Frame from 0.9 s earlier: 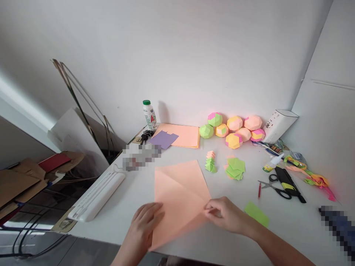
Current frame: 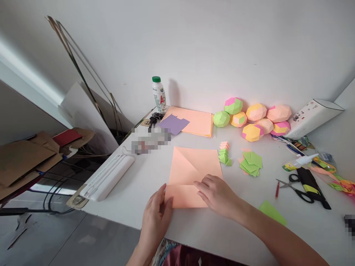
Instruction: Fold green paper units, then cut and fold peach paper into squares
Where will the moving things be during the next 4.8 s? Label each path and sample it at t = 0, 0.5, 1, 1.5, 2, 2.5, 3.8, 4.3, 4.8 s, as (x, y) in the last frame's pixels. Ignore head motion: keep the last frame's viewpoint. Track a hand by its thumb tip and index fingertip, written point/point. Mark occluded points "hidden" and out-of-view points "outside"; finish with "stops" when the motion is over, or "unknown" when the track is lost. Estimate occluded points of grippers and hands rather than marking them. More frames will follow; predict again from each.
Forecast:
left hand: (170, 197)/(166, 185) (197, 221)/(197, 201) (200, 233)/(196, 204) (201, 233)/(195, 203) (178, 203)/(181, 203) (172, 195)/(175, 199) (189, 194)/(188, 189) (188, 195)/(195, 189) (192, 203)/(196, 190)
right hand: (201, 190)/(195, 187) (197, 190)/(189, 185) (199, 189)/(188, 186) (199, 189)/(187, 186) (200, 187)/(188, 186) (208, 185)/(199, 180) (227, 196)/(221, 193) (228, 198)/(222, 204) (226, 197)/(222, 203)

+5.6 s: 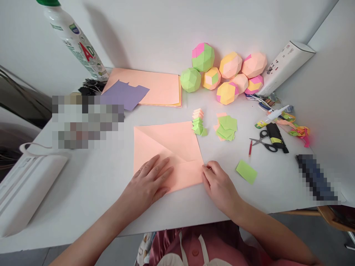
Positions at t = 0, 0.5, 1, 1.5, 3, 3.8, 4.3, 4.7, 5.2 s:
large creased peach paper sheet: (168, 156) (168, 157) (168, 156) (167, 154) (166, 153) (166, 156) (165, 160) (166, 159) (165, 164)
left hand: (167, 184)/(172, 169) (167, 184)/(172, 169) (171, 189)/(187, 180) (173, 194)/(195, 185) (175, 199)/(196, 187) (173, 200)/(191, 187) (134, 222)/(147, 204) (133, 218)/(146, 204) (124, 211)/(134, 201)
right hand: (206, 172)/(199, 173) (196, 183)/(198, 170) (198, 185)/(198, 171) (210, 176)/(210, 178) (204, 178)/(210, 169) (199, 176)/(194, 163) (190, 176)/(190, 161) (158, 189)/(161, 167) (204, 183)/(192, 171)

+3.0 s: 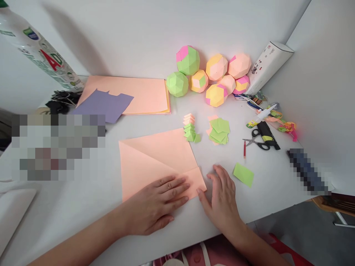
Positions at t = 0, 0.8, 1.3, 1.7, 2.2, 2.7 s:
large creased peach paper sheet: (159, 166) (159, 169) (158, 174) (158, 173) (158, 180) (163, 173)
left hand: (173, 217)/(194, 200) (171, 219)/(189, 201) (128, 253)/(141, 228) (126, 249)/(141, 228) (114, 244)/(126, 230) (113, 244)/(133, 229)
right hand: (202, 187)/(207, 177) (196, 187)/(189, 172) (186, 188)/(186, 171) (153, 208)/(154, 183) (203, 194)/(189, 183) (154, 220)/(139, 224)

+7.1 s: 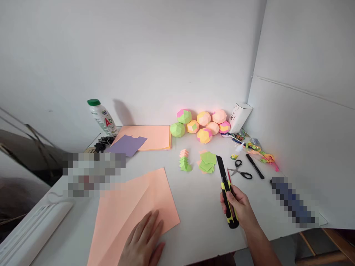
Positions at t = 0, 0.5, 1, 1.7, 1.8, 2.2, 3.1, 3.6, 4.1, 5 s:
large creased peach paper sheet: (133, 214) (135, 216) (135, 215) (136, 212) (135, 213) (135, 211) (136, 211) (136, 211) (138, 227) hidden
black and yellow utility knife: (227, 194) (200, 239) (191, 245) (196, 239) (196, 238) (197, 236) (194, 224) (188, 209) (193, 220) (186, 205)
left hand: (160, 240)/(163, 222) (161, 199)/(170, 192) (159, 199)/(170, 190) (172, 199)/(169, 195) (175, 201)/(171, 190) (177, 202)/(172, 184) (178, 203)/(172, 183) (178, 204)/(172, 184) (173, 199)/(170, 193) unknown
right hand: (226, 190)/(223, 196) (213, 245)/(200, 230) (204, 248)/(191, 237) (206, 251)/(198, 232) (206, 249)/(199, 232) (208, 248)/(198, 231) (207, 235)/(195, 219) (199, 220)/(190, 205) (203, 232)/(193, 216) (197, 216)/(187, 201)

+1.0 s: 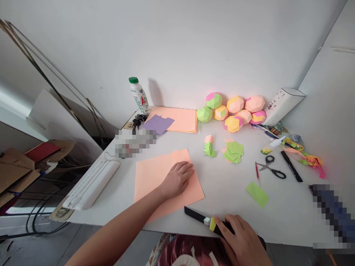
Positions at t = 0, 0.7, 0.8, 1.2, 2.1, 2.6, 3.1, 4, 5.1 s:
large creased peach paper sheet: (165, 185) (166, 183) (165, 184) (165, 182) (166, 182) (166, 182) (167, 195) hidden (165, 197)
black and yellow utility knife: (214, 224) (220, 221) (219, 220) (220, 219) (217, 207) (212, 193) (215, 203) (210, 188) (212, 162)
left hand: (186, 177)/(195, 172) (197, 180)/(194, 176) (200, 182)/(196, 172) (201, 184)/(197, 166) (202, 185)/(197, 166) (202, 185)/(197, 167) (198, 180)/(195, 175) unknown
right hand: (228, 231)/(214, 217) (229, 234)/(221, 216) (229, 233)/(222, 215) (231, 232)/(222, 215) (229, 220)/(218, 203) (222, 205)/(213, 190) (225, 217)/(216, 201) (220, 201)/(211, 185) (214, 167)/(209, 163)

